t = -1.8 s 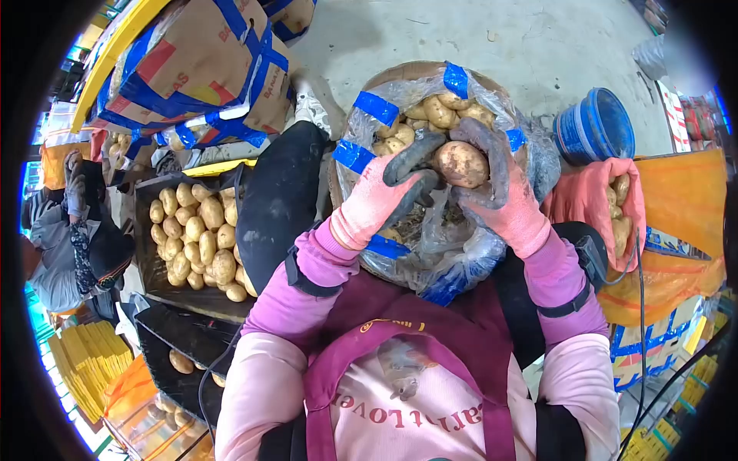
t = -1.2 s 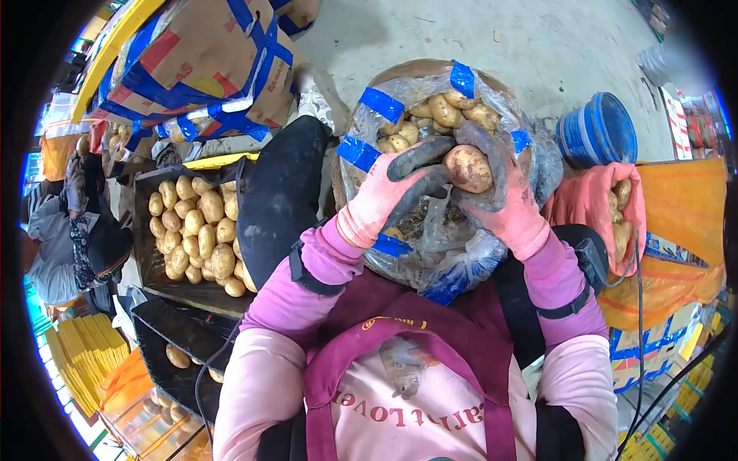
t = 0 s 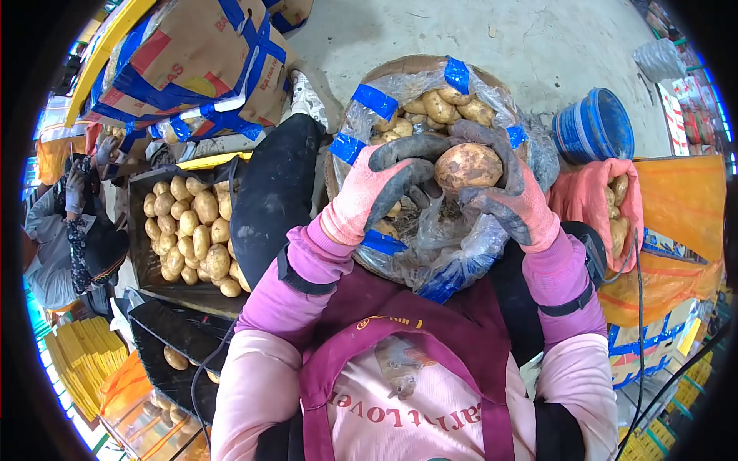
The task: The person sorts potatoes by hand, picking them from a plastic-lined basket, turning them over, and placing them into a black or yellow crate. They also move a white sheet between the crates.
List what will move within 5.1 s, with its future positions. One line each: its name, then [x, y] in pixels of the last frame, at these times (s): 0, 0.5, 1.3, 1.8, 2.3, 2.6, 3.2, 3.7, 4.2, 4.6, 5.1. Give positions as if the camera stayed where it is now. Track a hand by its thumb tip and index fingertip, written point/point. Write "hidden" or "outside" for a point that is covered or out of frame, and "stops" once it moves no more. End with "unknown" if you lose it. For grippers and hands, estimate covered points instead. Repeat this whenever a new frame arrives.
round reddish potato: [467, 167] [462, 168] [454, 174] [214, 209] hidden hidden hidden hidden hidden hidden hidden
long oval potato: hidden hidden hidden hidden hidden hidden [408, 147] [455, 175] [457, 166] [443, 170] [419, 171]
left hand: [432, 170]/[446, 151] [430, 173]/[434, 152] [457, 215]/[449, 141] [231, 223]/[214, 195] [278, 162]/[266, 126] [380, 151]/[376, 115] [346, 143]/[353, 106] [444, 223]/[432, 142] [439, 188]/[425, 120] [441, 206]/[427, 130] [381, 208]/[381, 156]
right hand: [468, 199]/[464, 130] [465, 198]/[463, 137] [482, 162]/[458, 147] [461, 175]/[448, 169] [443, 174]/[441, 171] [385, 188]/[394, 165] [392, 167]/[403, 136] [473, 221]/[482, 134] [497, 183]/[475, 132] [478, 208]/[468, 133] [504, 190]/[440, 176]

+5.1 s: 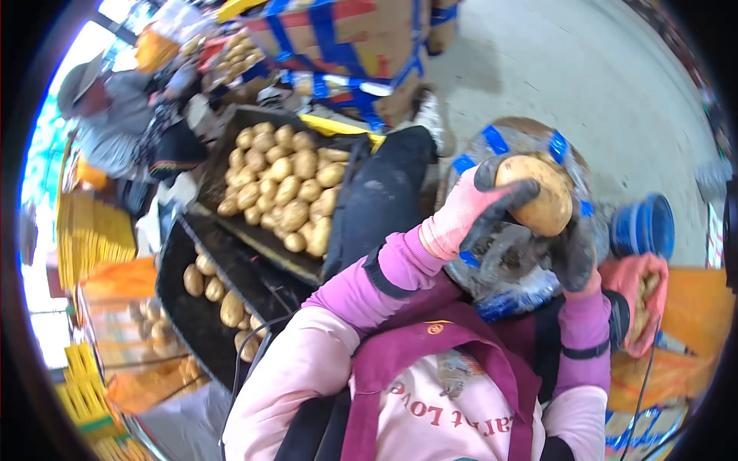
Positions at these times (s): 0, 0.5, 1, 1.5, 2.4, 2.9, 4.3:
long oval potato: [535, 194] [308, 161] [313, 166] stops
left hand: [531, 192]/[530, 167] [307, 176]/[299, 150] [505, 145]/[524, 127] [495, 133]/[503, 110] [539, 225]/[548, 167] [538, 219]/[548, 161] [523, 176]/[525, 162]
right hand: [587, 218]/[546, 202] [561, 206]/[540, 196] [487, 203]/[493, 196] [459, 199]/[476, 187] [569, 216]/[572, 185] [585, 210]/[575, 188] [585, 203]/[560, 187]

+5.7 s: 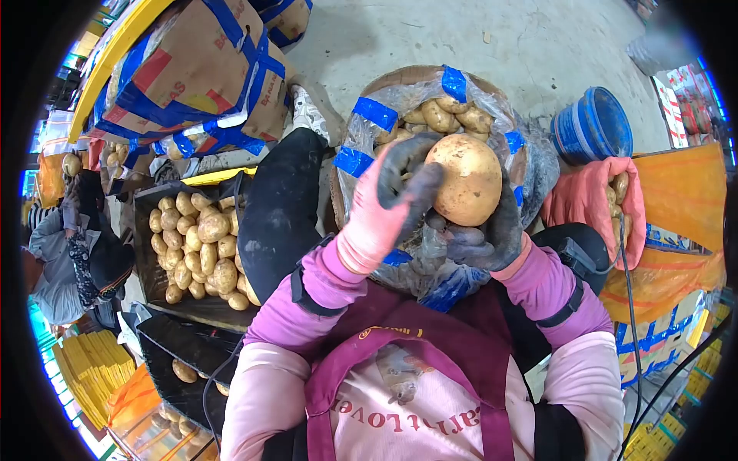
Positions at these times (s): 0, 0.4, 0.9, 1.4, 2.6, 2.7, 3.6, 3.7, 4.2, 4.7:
large pale potato: [464, 179] [444, 173] [456, 200] [445, 168] [465, 215] [467, 222] [449, 202] [430, 200] [196, 223] hidden
grey wiping cloth: [541, 164] [541, 164] [541, 164] [541, 164] [471, 143] [464, 145] [462, 125] [471, 123] [495, 111] [516, 119]
left hand: [423, 162]/[427, 140] [455, 217]/[432, 139] [451, 251]/[448, 155] [437, 185]/[430, 133] [467, 226]/[463, 176] [465, 237]/[466, 186] [431, 173]/[472, 177] [410, 174]/[464, 185] [199, 214]/[178, 209] [248, 205]/[242, 197]
right hand: [493, 159]/[436, 164] [496, 169]/[456, 148] [484, 187]/[473, 158] [571, 131]/[571, 114] [485, 166]/[466, 155] [483, 152]/[462, 147] [480, 207]/[500, 143] [491, 148]/[512, 113] [528, 133]/[542, 103] [568, 109]/[576, 91]

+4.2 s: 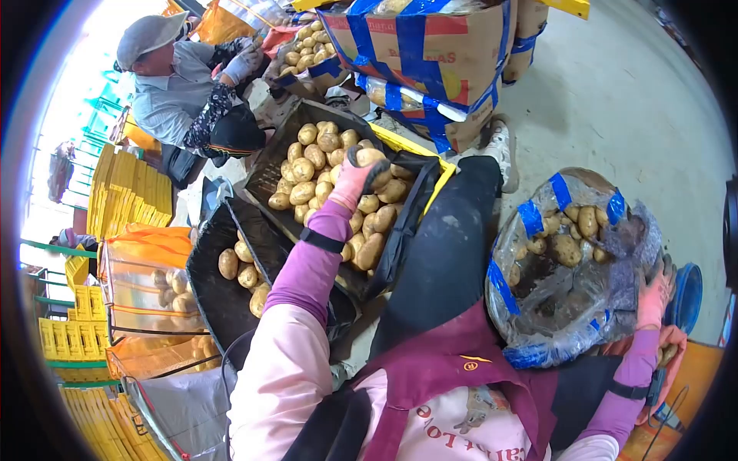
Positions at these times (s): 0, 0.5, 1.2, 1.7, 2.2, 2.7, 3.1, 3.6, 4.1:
grey wiping cloth: [634, 244] [643, 259] [631, 257] [632, 312] [631, 321] stops
blemished yellow potato: hidden hidden hidden hidden hidden [606, 215] [628, 302] [627, 283] [616, 281]
left hand: [384, 161]/[361, 142] [416, 185]/[412, 175] [583, 181]/[584, 160] [581, 213]/[590, 186] [578, 267]/[591, 237] [580, 257]/[592, 222] [618, 297]/[626, 267] [601, 260]/[612, 248] [608, 308]/[625, 246]
right hand: [643, 273]/[662, 256] [674, 269]/[684, 259] [609, 250]/[610, 241] [653, 288]/[663, 287] [606, 229]/[610, 212] [603, 223]/[605, 210] [604, 328]/[650, 275] [620, 304]/[634, 263] [637, 280]/[614, 264]

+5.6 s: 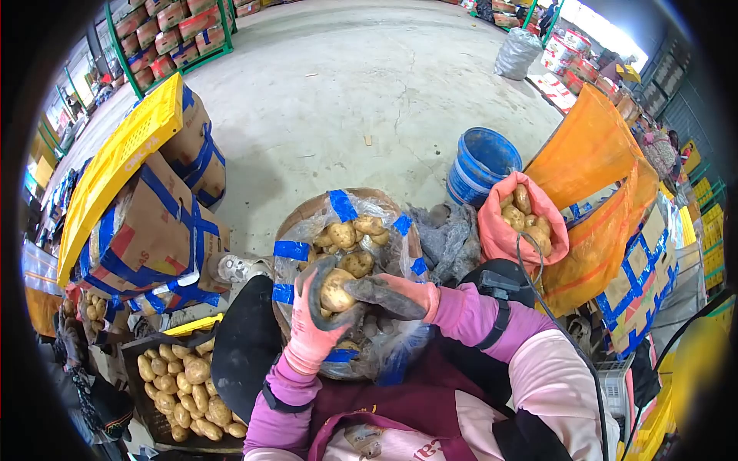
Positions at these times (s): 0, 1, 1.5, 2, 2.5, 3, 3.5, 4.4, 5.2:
large tan potato: hidden hidden hidden hidden hidden [371, 273] [354, 275] [354, 276] [156, 349]
left hand: [356, 315]/[327, 266] [228, 369]/[214, 363] [308, 307]/[311, 284] [354, 308]/[350, 300] [359, 311]/[349, 300] [328, 301]/[317, 276] [339, 293]/[323, 259] [331, 278]/[332, 261] [161, 351]/[144, 341]
right hand: [360, 297]/[343, 306] [355, 292]/[345, 286] [378, 295]/[380, 280] [338, 245]/[349, 216] [330, 228]/[330, 216] [389, 243]/[355, 252] [365, 298]/[349, 250] [373, 256]/[353, 259] [368, 255]/[359, 256]

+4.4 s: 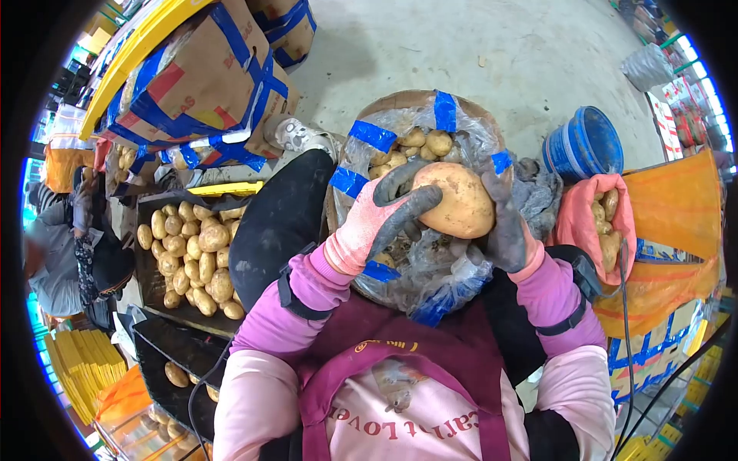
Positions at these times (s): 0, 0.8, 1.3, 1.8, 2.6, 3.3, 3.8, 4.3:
large tan potato: [453, 199] [175, 210] [209, 213] stops
muddy brown potato: hidden hidden hidden hidden hidden [458, 196] [444, 201] [458, 227]
left hand: [434, 193]/[435, 170] [176, 216]/[160, 201] [204, 212]/[202, 212] [247, 147]/[250, 117] [404, 223]/[413, 190] [393, 190]/[392, 157] [423, 217]/[421, 179] [433, 243]/[435, 179]
right hand: [490, 189]/[458, 179] [478, 182]/[461, 177] [450, 186]/[443, 179] [449, 215]/[446, 200] [419, 228]/[431, 210] [462, 201]/[445, 167] [435, 229]/[436, 175] [460, 218]/[442, 191]

